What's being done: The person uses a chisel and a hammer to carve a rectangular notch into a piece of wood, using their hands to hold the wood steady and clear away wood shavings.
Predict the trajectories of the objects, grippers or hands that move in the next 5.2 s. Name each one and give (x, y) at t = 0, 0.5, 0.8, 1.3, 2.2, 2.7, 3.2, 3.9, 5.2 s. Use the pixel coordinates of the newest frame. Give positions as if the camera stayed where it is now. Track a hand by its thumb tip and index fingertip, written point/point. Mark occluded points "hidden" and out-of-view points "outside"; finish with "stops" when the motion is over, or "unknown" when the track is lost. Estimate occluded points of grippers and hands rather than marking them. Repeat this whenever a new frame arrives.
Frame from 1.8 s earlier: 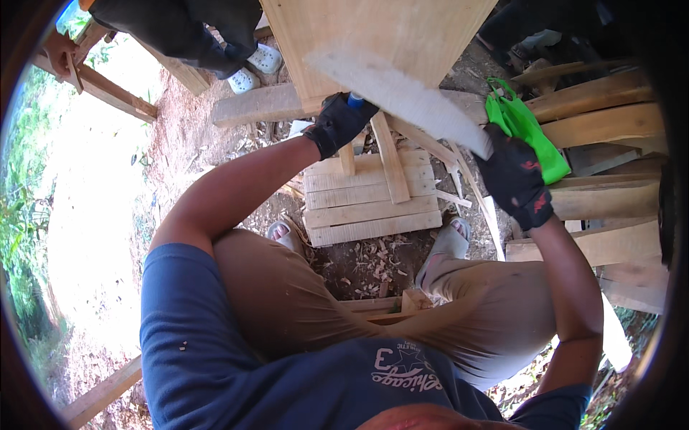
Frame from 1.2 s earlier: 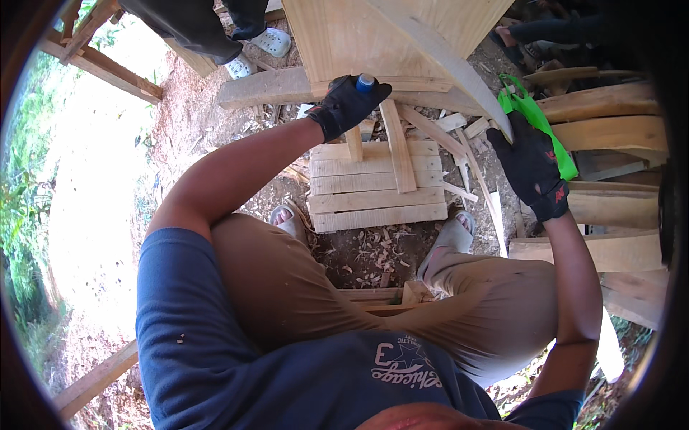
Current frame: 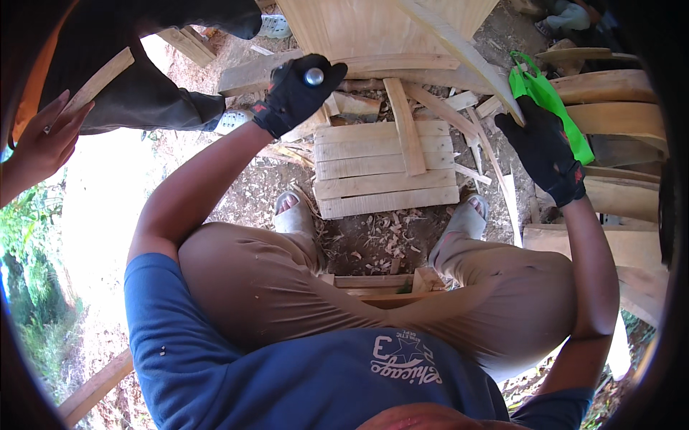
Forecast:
flat wooden paddle mallet: (468, 54) (483, 57) (461, 64) (415, 125) (424, 125) (405, 157) (388, 147) (421, 62) (392, 65)
blue-handled chisel: (313, 77) (311, 124) (300, 113) (246, 94) (291, 111) (267, 123) (262, 107) (287, 82) (319, 74)
notched wooden block: (323, 114) (319, 134) (316, 145) (306, 137) (335, 147) stops
left hand: (343, 71)/(329, 78) (341, 122)/(328, 122) (333, 114)/(321, 113) (281, 75)/(286, 90) (325, 107)/(332, 108) (309, 123)/(317, 126) (299, 105)/(308, 109) (316, 82)/(320, 87) (347, 72)/(346, 82)
right hand: (505, 117)/(518, 114) (498, 110)/(508, 98) (483, 123)/(494, 118) (462, 177)/(469, 172) (453, 176)/(458, 164) (431, 179)/(436, 195) (419, 182)/(425, 195) (442, 126)/(452, 134) (471, 138)/(480, 110)

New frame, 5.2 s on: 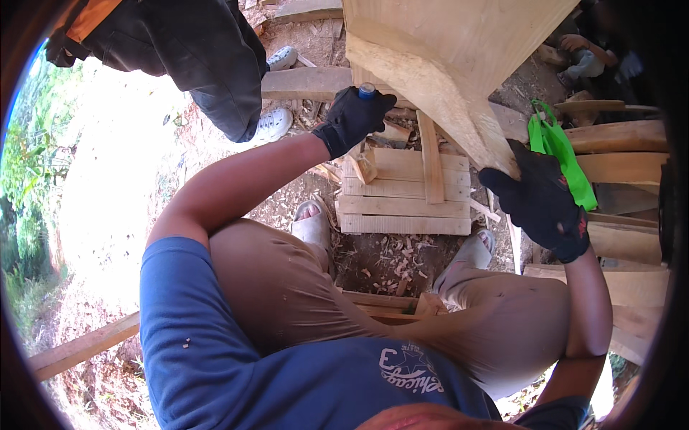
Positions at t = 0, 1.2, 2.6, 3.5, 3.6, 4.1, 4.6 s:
flat wooden paddle mallet: (441, 97) (548, 72) (501, 82) (433, 215) (400, 246) (380, 215) (410, 180)
blue-handled chisel: (366, 94) (376, 92) (379, 90) (377, 86) (381, 83) (378, 73) (385, 76)
left hand: (392, 96)/(388, 105) (393, 101)/(384, 113) (398, 103)/(388, 111) (405, 85)/(394, 100) (406, 82)/(395, 97) (401, 69)/(388, 90) (407, 72)/(393, 95)
right hand: (497, 165)/(505, 143) (500, 163)/(506, 148) (498, 167)/(498, 171) (473, 238)/(484, 226) (454, 256)/(458, 239) (452, 221)/(451, 209) (465, 195)/(465, 188)

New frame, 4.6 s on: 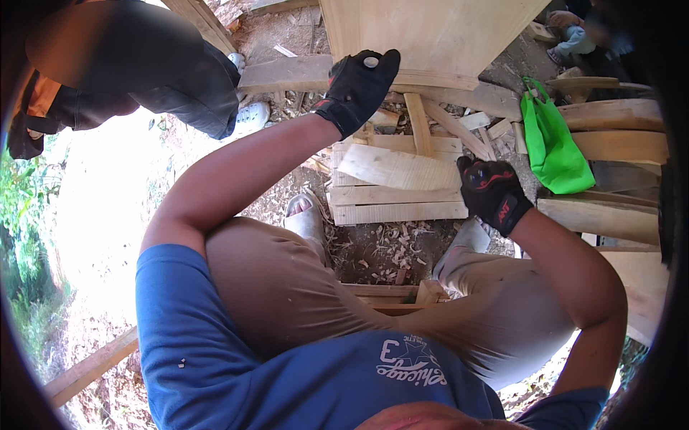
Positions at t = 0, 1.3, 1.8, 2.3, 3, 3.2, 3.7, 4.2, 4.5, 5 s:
flat wooden paddle mallet: (404, 170) (503, 28) (520, 35) (556, 25) (560, 27) (561, 32) (381, 103) (462, 65) (483, 160) (450, 191)
blue-handled chisel: (370, 62) (376, 68) (378, 68) (375, 70) (375, 68) (350, 75) (344, 83) (339, 90) (329, 80) (461, 79)
notched wooden block: (331, 158) (331, 158) (331, 158) (331, 158) (331, 158) (331, 158) (331, 158) (331, 158) (424, 145) hidden
left hand: (395, 57)/(381, 82) (397, 70)/(383, 86) (403, 73)/(388, 86) (397, 77)/(384, 90) (384, 80)/(378, 84) (374, 76)/(359, 94) (385, 88)/(378, 86) (371, 98)/(370, 98) (363, 84)/(349, 99) (496, 106)/(449, 102)
right hand: (463, 183)/(463, 176) (516, 93)/(526, 78) (534, 102)/(544, 81) (542, 97)/(548, 78) (538, 94)/(546, 95) (536, 92)/(543, 91) (476, 150)/(484, 128) (493, 141)/(504, 132) (490, 174)/(490, 168) (468, 174)/(466, 164)

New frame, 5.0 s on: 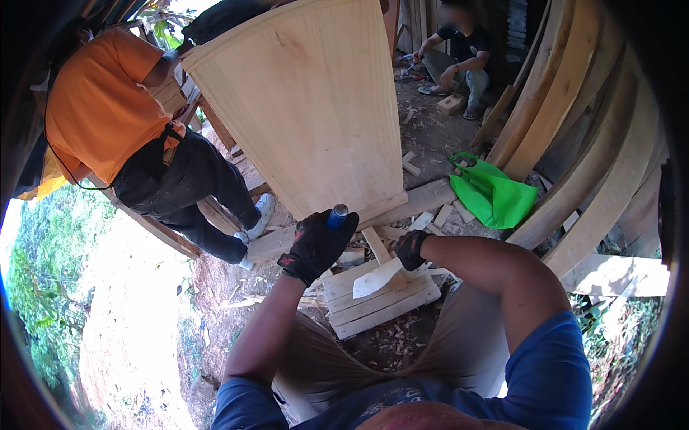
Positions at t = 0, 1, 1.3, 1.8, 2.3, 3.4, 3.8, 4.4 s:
flat wooden paddle mallet: (379, 277) (401, 255) stops
blue-handled chisel: (337, 218) (334, 211) (359, 218) (370, 240) (343, 220) (321, 272) (322, 250) (314, 256)
notched wooden block: hidden hidden (296, 248) (285, 214) (264, 193) (240, 234) (242, 204) (224, 206)
left hand: (357, 220)/(341, 232) (343, 207)/(335, 213) (361, 225)/(345, 208) (378, 246)/(359, 209) (249, 196)/(231, 187) (195, 210)/(199, 201) (218, 193)/(230, 185) (232, 188)/(231, 189)
right hand: (410, 261)/(409, 256) (359, 226)/(371, 232) (342, 198)/(328, 214) (359, 235)/(346, 230) (347, 230)/(337, 225) (326, 284)/(322, 273) (328, 258)/(321, 236) (322, 266)/(310, 242)

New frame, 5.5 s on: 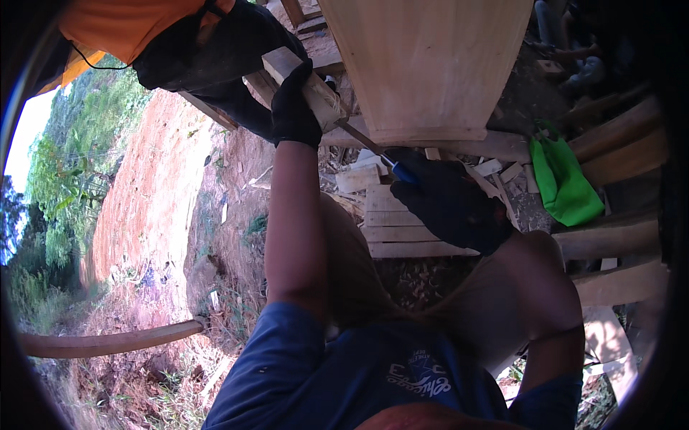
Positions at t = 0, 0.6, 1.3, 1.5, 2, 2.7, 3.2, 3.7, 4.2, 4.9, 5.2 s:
blue-handled chisel: (393, 164) (412, 163) (415, 153) (412, 154) (412, 157) (431, 143) (477, 99) (477, 100) (475, 96) (458, 116) (458, 123)
notched wooden block: (306, 88) (290, 103) (310, 95) (310, 95) (301, 86) (306, 72) (417, 102) (392, 91) (418, 146) (379, 100) (377, 103)
left hand: (308, 65)/(310, 66) (276, 79)/(287, 75) (306, 77)/(314, 72) (290, 77)/(302, 71) (277, 66)/(307, 58) (302, 54)/(309, 53) (456, 126)/(429, 71) (402, 94)/(391, 55) (416, 158)/(414, 126) (397, 97)/(396, 93) (400, 113)/(383, 99)
right hand: (406, 185)/(399, 152) (422, 185)/(415, 155) (421, 173)/(412, 128) (416, 177)/(408, 135) (421, 177)/(414, 142) (439, 158)/(439, 142) (474, 110)/(461, 110) (469, 105)/(469, 116) (456, 120)/(461, 121) (465, 133)/(463, 105) (465, 139)/(463, 117)

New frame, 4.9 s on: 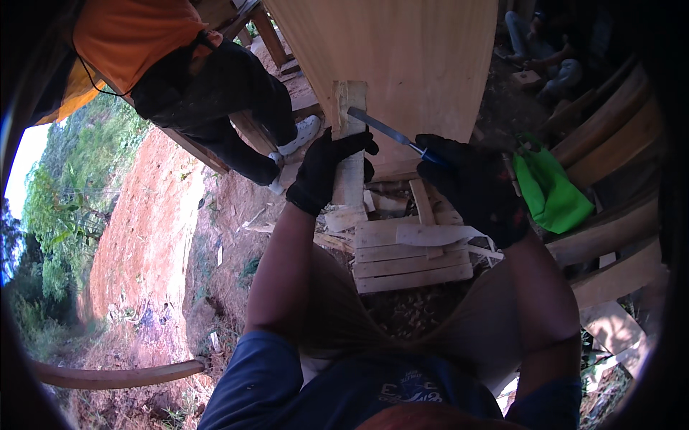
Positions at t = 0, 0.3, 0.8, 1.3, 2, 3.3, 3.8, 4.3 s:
blue-handled chisel: (422, 153) (423, 159) (426, 173) (425, 162) (410, 168) (397, 167) (460, 120) (441, 138)
notched wooden block: (349, 145) (348, 147) (357, 166) (354, 146) (343, 135) (347, 136) (362, 144) (410, 177)
left hand: (365, 141)/(364, 136) (370, 155)/(354, 142) (376, 180)/(372, 172) (372, 156)/(364, 145) (369, 147)/(332, 124) (358, 142)/(357, 132) (369, 147)/(373, 141) (424, 194)/(402, 167)
right hand: (430, 168)/(427, 141) (432, 174)/(427, 152) (434, 191)/(424, 176) (437, 173)/(432, 156) (419, 175)/(413, 178) (404, 170)/(397, 178) (430, 141)/(436, 138) (423, 161)/(428, 135)

